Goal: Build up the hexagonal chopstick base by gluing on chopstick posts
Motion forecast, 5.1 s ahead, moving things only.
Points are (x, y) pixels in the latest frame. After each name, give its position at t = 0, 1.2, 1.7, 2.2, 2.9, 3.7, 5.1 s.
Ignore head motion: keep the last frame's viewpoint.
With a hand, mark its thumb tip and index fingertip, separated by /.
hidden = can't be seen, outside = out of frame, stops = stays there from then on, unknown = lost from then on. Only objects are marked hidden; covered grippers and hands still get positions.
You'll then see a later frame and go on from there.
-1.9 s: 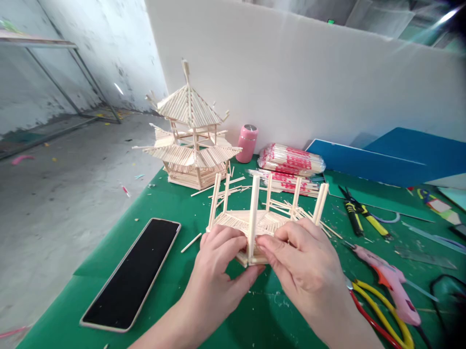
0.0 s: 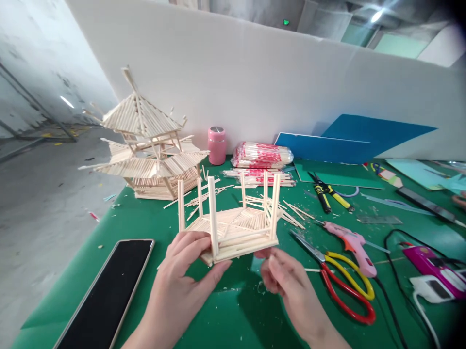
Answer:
hexagonal chopstick base with upright posts: (233, 228) (231, 230) (231, 228) (229, 227) (229, 229) (231, 233) (235, 243)
left hand: (223, 259)/(220, 247) (229, 246)/(226, 262) (237, 280)/(251, 254) (251, 274)/(260, 250) (253, 281)/(264, 249) (212, 271)/(221, 253) (210, 284)/(210, 264)
right hand: (269, 257)/(260, 266) (262, 252)/(257, 270) (256, 255)/(259, 285) (254, 265)/(261, 293) (255, 266)/(264, 291) (257, 258)/(265, 295) (261, 269)/(258, 290)

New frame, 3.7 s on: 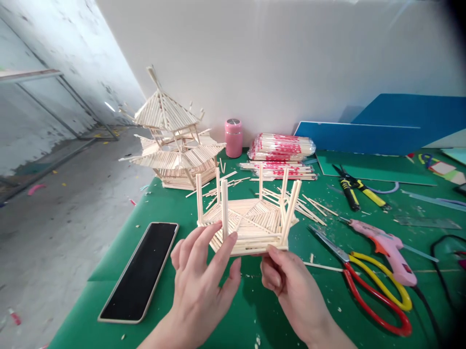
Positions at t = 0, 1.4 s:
hexagonal chopstick base with upright posts: (246, 221) (250, 231)
left hand: (228, 254)/(236, 239) (226, 266)/(226, 248)
right hand: (272, 247)/(279, 284) (275, 259)/(272, 278)

